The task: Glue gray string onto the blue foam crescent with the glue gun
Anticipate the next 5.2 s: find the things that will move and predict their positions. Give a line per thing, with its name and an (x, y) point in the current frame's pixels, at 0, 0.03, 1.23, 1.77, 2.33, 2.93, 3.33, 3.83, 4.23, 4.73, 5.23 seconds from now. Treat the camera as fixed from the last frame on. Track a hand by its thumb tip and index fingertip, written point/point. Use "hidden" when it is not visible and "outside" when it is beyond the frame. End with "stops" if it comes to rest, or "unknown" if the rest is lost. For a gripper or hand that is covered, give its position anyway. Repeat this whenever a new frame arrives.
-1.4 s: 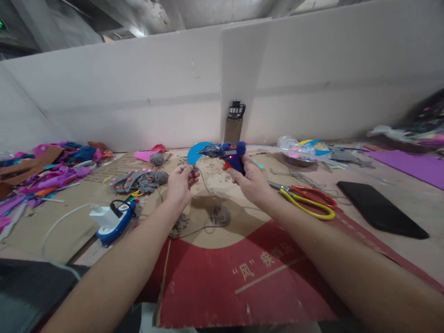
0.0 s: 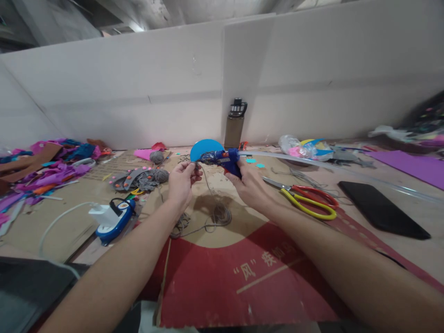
blue foam crescent: (207, 145) (207, 145) (222, 152) (224, 150) (229, 150) (236, 154) (217, 166) (204, 156) (195, 148) (191, 146) (192, 145)
dark blue glue gun: (225, 159) (225, 159) (223, 175) stops
gray string: (220, 214) (220, 214) (221, 212) (224, 208) (227, 207) (228, 206) (230, 207) (232, 208) (230, 211) (223, 204) (223, 206)
left hand: (196, 163)/(195, 165) (196, 163)/(195, 165) (207, 166)/(206, 165) (208, 165)/(205, 165) (211, 168)/(209, 168) (217, 169)/(217, 173) (221, 172)/(218, 177) (225, 173)/(224, 177) (210, 165)/(208, 168) (203, 163)/(203, 165) (209, 163)/(209, 167)
right hand: (228, 173)/(224, 161) (228, 173)/(224, 161) (210, 175)/(213, 168) (219, 165)/(220, 170) (222, 163)/(218, 167) (222, 166)/(223, 170) (221, 168)/(219, 163) (224, 168)/(231, 163) (223, 172)/(224, 173) (228, 170)/(230, 174) (234, 159)/(237, 172)

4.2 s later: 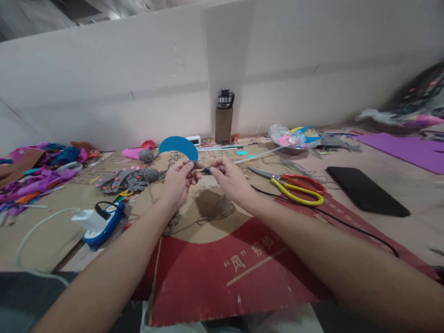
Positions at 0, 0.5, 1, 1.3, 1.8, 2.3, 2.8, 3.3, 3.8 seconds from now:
blue foam crescent: (179, 144) (175, 142) (176, 142) (176, 141) (177, 141) (166, 141) stops
dark blue glue gun: (207, 170) (207, 170) (207, 170) (207, 170) (219, 169) (223, 146) (212, 145) (210, 150) (211, 153)
gray string: (219, 206) (212, 199) (212, 202) (212, 201) (212, 200) stops
left hand: (196, 162)/(194, 165) (189, 160)/(190, 161) (194, 160)/(195, 163) (195, 161)/(196, 164) (196, 162)/(197, 166) (188, 159)/(188, 162) stops
right hand: (210, 168)/(212, 169) (215, 165)/(218, 169) (221, 154)/(224, 166) (218, 162)/(223, 166) (227, 179)/(228, 177) (226, 164)/(228, 152) (215, 163)/(212, 157) (214, 166)/(211, 153) (214, 167)/(211, 152)

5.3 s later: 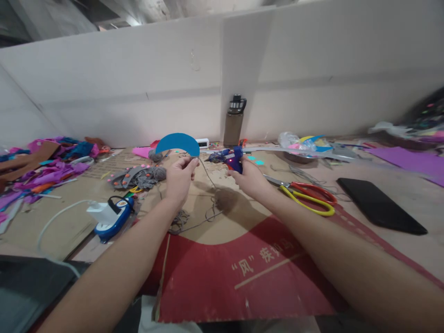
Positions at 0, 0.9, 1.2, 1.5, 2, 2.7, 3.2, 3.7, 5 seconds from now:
blue foam crescent: (179, 141) (196, 145) (197, 144) (198, 144) (208, 145) (224, 153) (230, 149) (229, 150) (210, 140)
dark blue glue gun: (230, 157) (230, 170) stops
gray string: (217, 200) (224, 198) (226, 199) (226, 198) (227, 199) (226, 199) (226, 199) (225, 200) (210, 207)
left hand: (198, 159)/(198, 163) (211, 166)/(209, 167) (214, 166)/(212, 168) (216, 167)/(212, 167) (219, 168)/(216, 173) (222, 171)/(220, 170) (219, 171)/(215, 170) (219, 171)/(216, 170) (199, 159)/(199, 160)
right hand: (229, 171)/(229, 163) (218, 164)/(219, 167) (221, 162)/(222, 167) (220, 164)/(224, 169) (221, 166)/(226, 169) (221, 167)/(223, 171) (221, 169)/(217, 172) (223, 165)/(223, 165) (210, 195)/(212, 200)

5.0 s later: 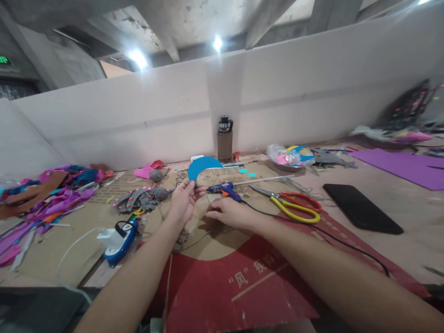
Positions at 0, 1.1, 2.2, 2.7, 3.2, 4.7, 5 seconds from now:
blue foam crescent: (203, 164) (192, 164) (201, 167) (200, 167) (197, 166) (205, 168) (208, 167)
dark blue glue gun: (224, 189) (239, 160) (209, 177) (210, 178) (213, 178) (235, 197) (235, 197)
left hand: (195, 181)/(195, 182) (184, 179)/(184, 181) (193, 180)/(191, 184) (192, 180)/(190, 183) (190, 179)/(189, 182) (193, 181)/(192, 182) (195, 182)/(194, 183)
right hand: (207, 213)/(210, 217) (236, 175)/(237, 172) (216, 190)/(215, 188) (216, 190)/(216, 188) (217, 190)/(217, 187) (197, 182)/(199, 184) (201, 179)/(202, 183)

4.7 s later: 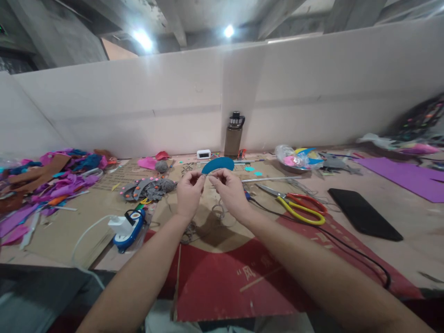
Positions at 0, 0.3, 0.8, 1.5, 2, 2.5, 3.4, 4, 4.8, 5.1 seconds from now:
blue foam crescent: (218, 163) (222, 162) (224, 161) (208, 173) (208, 159) (203, 159) (201, 166) (185, 159) (178, 154) (187, 155)
dark blue glue gun: (247, 195) (247, 195) (247, 195) (247, 195) (247, 195) (247, 195) (247, 195) (247, 195) (228, 185) (230, 183)
gray string: (219, 211) (221, 211) (222, 211) (224, 211) (224, 211) (224, 211) (225, 216) (223, 217) stops
left hand: (205, 175)/(203, 176) (208, 176)/(206, 177) (210, 176)/(208, 178) (215, 181)/(211, 185) (218, 180)/(217, 180) (216, 179)/(214, 177) (216, 179)/(213, 182) (202, 171)/(199, 173) (196, 168)/(193, 170) (202, 171)/(199, 174)
right hand: (210, 176)/(212, 178) (215, 173)/(214, 178) (216, 174)/(215, 177) (214, 179)/(218, 180) (218, 176)/(221, 179) (220, 176)/(223, 173) (218, 179)/(219, 179) (214, 190)/(216, 193) (229, 188)/(231, 185) (236, 191)/(236, 188)

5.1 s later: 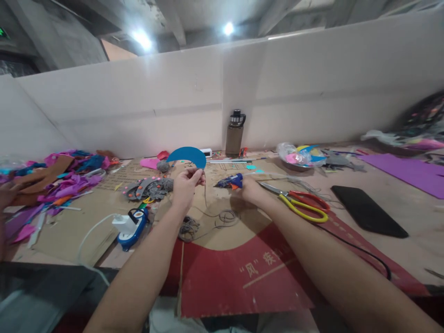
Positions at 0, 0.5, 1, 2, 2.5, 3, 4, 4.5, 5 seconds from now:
blue foam crescent: (189, 154) (183, 154) (185, 155) (184, 154) (182, 153) (187, 154) (198, 154) (203, 152) (216, 162)
dark blue glue gun: (232, 181) (233, 157) (223, 168) (223, 168) (225, 169) (229, 177) (219, 181) (219, 181) hidden
left hand: (203, 169)/(201, 172) (199, 169)/(197, 172) (200, 171)/(198, 173) (199, 170)/(198, 173) (198, 169)/(196, 172) (202, 170)/(201, 173) (210, 173)/(209, 175) (212, 173)/(212, 177) (217, 180)/(216, 185)
right hand: (237, 190)/(237, 187) (231, 172)/(233, 164) (223, 181)/(222, 169) (225, 180)/(224, 172) (226, 179)/(225, 173) (231, 183)/(235, 182) (217, 172)/(219, 178) (218, 173)/(221, 173) (217, 181)/(214, 172)

